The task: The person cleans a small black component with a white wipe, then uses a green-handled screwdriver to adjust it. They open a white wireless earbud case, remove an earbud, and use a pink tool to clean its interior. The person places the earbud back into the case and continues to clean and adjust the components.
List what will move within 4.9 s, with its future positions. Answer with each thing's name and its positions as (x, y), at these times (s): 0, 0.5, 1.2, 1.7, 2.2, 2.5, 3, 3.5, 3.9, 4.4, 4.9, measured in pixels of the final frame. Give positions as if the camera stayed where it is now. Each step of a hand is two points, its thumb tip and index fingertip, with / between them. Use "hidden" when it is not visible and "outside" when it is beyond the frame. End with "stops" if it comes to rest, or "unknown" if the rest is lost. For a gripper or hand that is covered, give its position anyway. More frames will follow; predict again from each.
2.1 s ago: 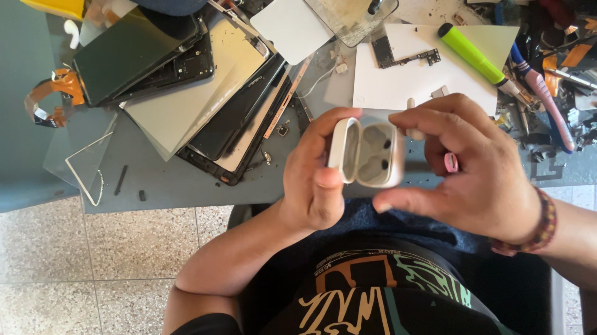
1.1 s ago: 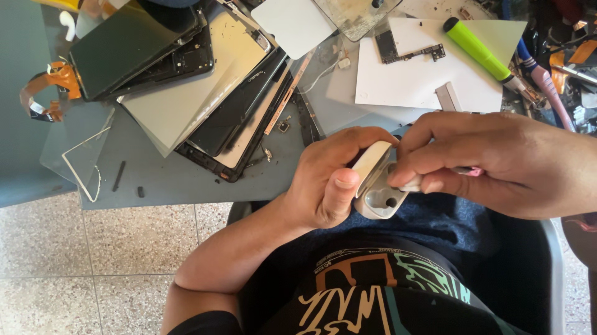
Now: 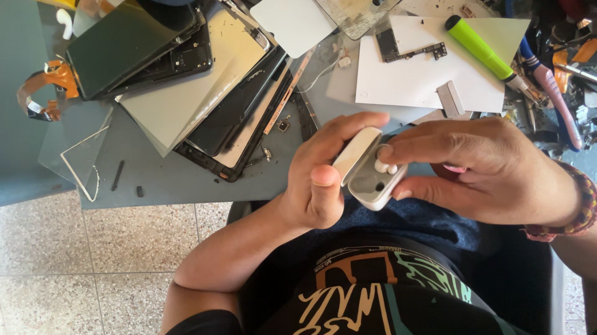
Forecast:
white earbud charging case: (372, 170) (374, 169) (386, 148) (389, 179) (393, 168) (360, 113) (329, 99) stops
white wireless earbud: (385, 165) hidden hidden (400, 197) (414, 188) (444, 192) (375, 219) hidden hidden hidden (428, 200)
pink-handled pry tool: (454, 167) (456, 157) (458, 169) (464, 191) (480, 200) (515, 209) (431, 220) (451, 203) (456, 196) (465, 205) (471, 206)
left hand: (320, 174)/(374, 122) (342, 174)/(379, 118) (382, 179)/(357, 120) (365, 177)/(382, 143) (371, 169)/(382, 134) (354, 139)/(337, 89) (318, 100)/(298, 83) (405, 220)/(423, 204) (419, 219)/(428, 198) (428, 219)/(437, 204) (429, 219)/(437, 209)
right hand: (407, 201)/(397, 152) (404, 191)/(413, 122) (401, 178)/(426, 130) (430, 184)/(431, 153) (424, 191)/(430, 171) (458, 212)/(464, 184) (388, 220)/(376, 202) (427, 189)/(397, 181) (430, 189)/(411, 201) (440, 188)/(425, 207) (448, 187)/(425, 207)

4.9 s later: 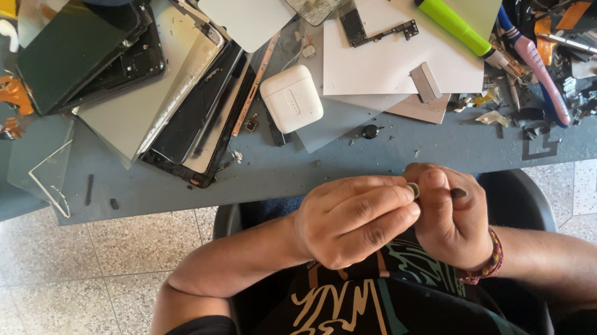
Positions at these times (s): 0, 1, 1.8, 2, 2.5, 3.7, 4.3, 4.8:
white wireless earbud: (411, 190) (408, 187) (405, 186) (409, 182) (419, 170) (401, 159) (393, 152) (392, 153)
pink-handled pry tool: (456, 194) (431, 200) (458, 194) (462, 184) (523, 157) (515, 158) hidden hidden
left hand: (410, 212)/(416, 202) (401, 208)/(388, 190) (393, 199)/(383, 179) (400, 198)/(392, 177) (414, 204)/(411, 181) (392, 185)/(390, 166) (378, 176)/(381, 162) (378, 175)/(383, 161)
right hand: (431, 176)/(411, 196) (455, 170)/(408, 172) (448, 186)/(409, 185) (447, 170)/(418, 169) (462, 151)/(464, 135) (460, 173)/(468, 126) (518, 124)/(513, 96) (515, 121)/(507, 99)

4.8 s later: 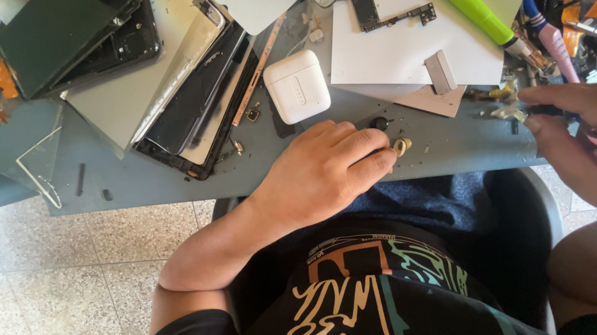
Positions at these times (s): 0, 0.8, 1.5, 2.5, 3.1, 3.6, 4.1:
pink-handled pry tool: hidden hidden (527, 104) (555, 105) (560, 111) (536, 91) (527, 52)
white paper sheet: (396, 49) (396, 49) (404, 37) (388, 39) stops
left hand: (384, 170)/(390, 156) (387, 179)/(392, 154) (388, 172)/(394, 155) (392, 176)/(393, 154) (391, 174)/(395, 152) (387, 173)/(395, 151) (382, 163)/(405, 135)
right hand: (526, 116)/(518, 93) (539, 117)/(534, 124) (478, 97)/(489, 73) (498, 93)/(498, 69) (509, 99)/(506, 81) (494, 80)/(485, 56) (490, 50)/(492, 44)

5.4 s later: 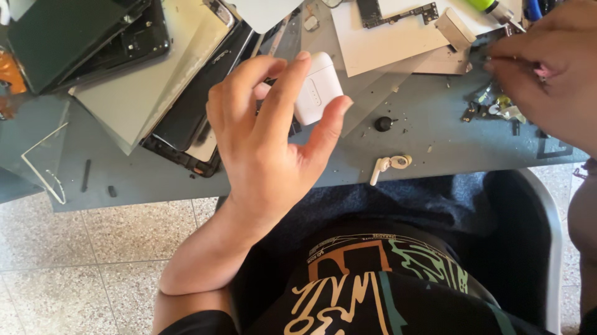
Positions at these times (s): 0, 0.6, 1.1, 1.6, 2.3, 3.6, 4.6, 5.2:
white earbud charging case: (315, 88) (318, 88) (318, 86) (316, 86) (323, 88) (323, 88) (379, 133) (379, 136)
pink-handled pry tool: (542, 71) (526, 71) (492, 61) (500, 60) (501, 101) (466, 110) (475, 164) (489, 171)
left hand: (339, 102)/(308, 65) (357, 108)/(309, 63) (354, 100)/(314, 60) (339, 94)/(300, 57) (398, 151)/(394, 128) (277, 108)/(277, 89) (382, 159)/(353, 82) (397, 172)/(354, 78)
right hand: (502, 67)/(500, 51) (497, 69)/(499, 56) (484, 74)/(512, 57) (493, 67)/(505, 60) (438, 116)/(424, 109) (415, 124)/(416, 107) (409, 179)/(403, 163) (420, 160)/(415, 147)

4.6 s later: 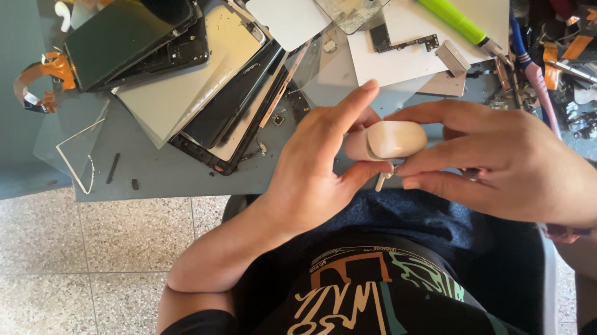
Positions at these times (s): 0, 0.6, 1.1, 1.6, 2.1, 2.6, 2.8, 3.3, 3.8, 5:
white earbud charging case: (386, 140) (387, 141) (371, 128) (367, 150) (382, 144) (383, 140) (384, 140) (392, 150) stops
white wireless earbud: (383, 178) (383, 178) (383, 178) (404, 174) (410, 162) (397, 165) (401, 165) (405, 172) (404, 177) (401, 167)
pink-handled pry tool: (471, 174) (483, 180) (485, 174) (471, 164) (524, 150) (513, 144) (503, 140) (480, 136) (519, 193) (490, 160)
left hand: (387, 168)/(366, 94) (401, 178)/(368, 90) (378, 152)/(368, 86) (375, 166)/(369, 110) (366, 158)/(363, 104) (373, 155)/(366, 105) (376, 160)/(367, 107) (383, 179)/(375, 114) (379, 179)/(382, 111) (385, 174)/(381, 112)
right hand: (411, 187)/(406, 172) (422, 170)/(418, 156) (419, 193)/(412, 175) (416, 197)/(395, 180) (419, 192)/(419, 175) (425, 201)/(420, 188) (420, 193)/(428, 178) (424, 195)/(438, 184) (451, 208)/(449, 188) (423, 198)/(412, 189)

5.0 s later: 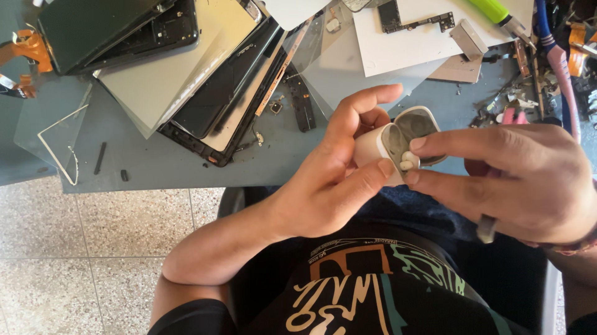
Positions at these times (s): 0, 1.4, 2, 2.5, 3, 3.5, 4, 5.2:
white earbud charging case: (396, 145) (393, 155) (398, 147) (411, 115) stops
white wireless earbud: (409, 161) (404, 172) (464, 136) (457, 129) (432, 140) (419, 158) (413, 161) (418, 149)
pink-handled pry tool: (504, 154) (499, 188) (562, 139) (538, 111) (524, 123) (525, 154) (506, 193) (541, 155)
left hand: (390, 168)/(387, 100) (386, 164)/(393, 99) (384, 164)/(394, 104) (390, 148)/(391, 111) (403, 169)/(398, 117) (404, 175)/(413, 148) (407, 178)/(410, 153) (396, 163)/(404, 138)
right hand: (429, 192)/(418, 183) (420, 186)/(420, 160) (484, 137)/(490, 112) (474, 106)/(468, 106) (450, 116)/(461, 106) (440, 156)/(443, 132) (427, 168)/(430, 143) (460, 139)/(466, 125)

